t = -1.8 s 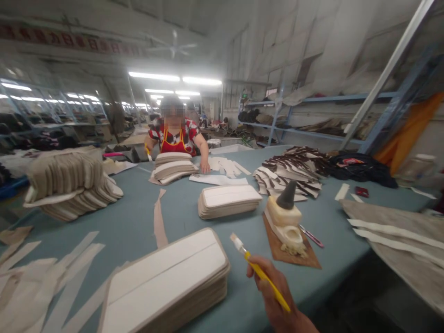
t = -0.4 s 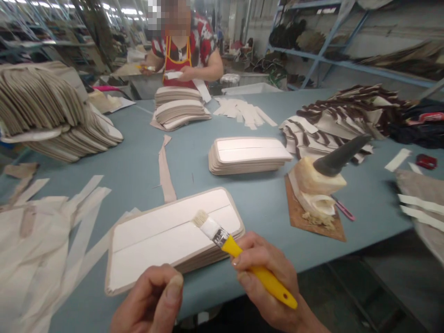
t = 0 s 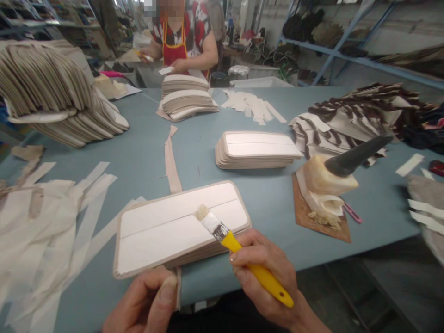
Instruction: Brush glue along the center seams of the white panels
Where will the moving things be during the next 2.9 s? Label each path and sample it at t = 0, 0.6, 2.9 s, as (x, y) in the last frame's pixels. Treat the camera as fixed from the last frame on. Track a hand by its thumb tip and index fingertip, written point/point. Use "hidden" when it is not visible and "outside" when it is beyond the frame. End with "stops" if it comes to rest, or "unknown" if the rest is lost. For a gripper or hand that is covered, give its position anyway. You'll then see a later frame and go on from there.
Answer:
yellow-handled glue brush: (241, 253) (259, 243) (244, 199)
right hand: (238, 263)/(233, 269) (259, 249)/(256, 243) (250, 182)/(252, 197)

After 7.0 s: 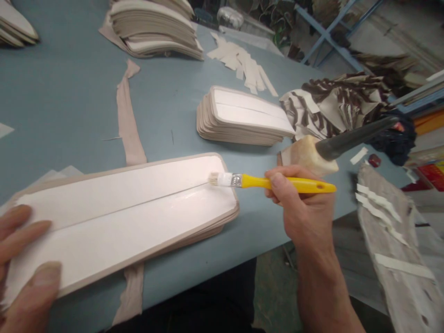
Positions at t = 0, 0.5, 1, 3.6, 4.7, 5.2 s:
yellow-handled glue brush: (267, 183) (280, 184) (111, 237) (254, 184) hidden hidden
white panel with beige border: hidden (145, 213) (141, 216) (166, 211) (155, 215) (155, 215)
right hand: (267, 173)/(264, 179) (271, 176)/(272, 181) (97, 226)/(99, 238) (246, 180)/(247, 172) unknown

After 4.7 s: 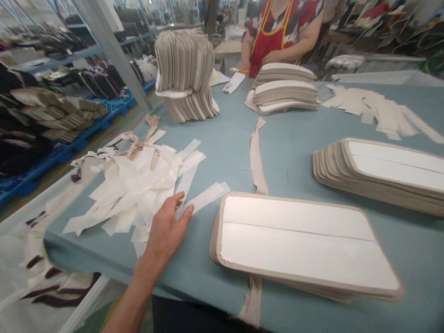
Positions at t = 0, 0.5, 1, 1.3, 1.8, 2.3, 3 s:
yellow-handled glue brush: hidden hidden outside (277, 310) (249, 325) (366, 274) (291, 214)
translucent white fabric strip: hidden (166, 207) (164, 202) (144, 267) (200, 289) (284, 262) (262, 234)
left hand: (192, 205)/(185, 194) (189, 184)/(182, 184) (163, 191)/(161, 191) (142, 270)/(144, 258) (239, 315)/(240, 272) (213, 294)/(213, 292) (204, 238)/(203, 234)

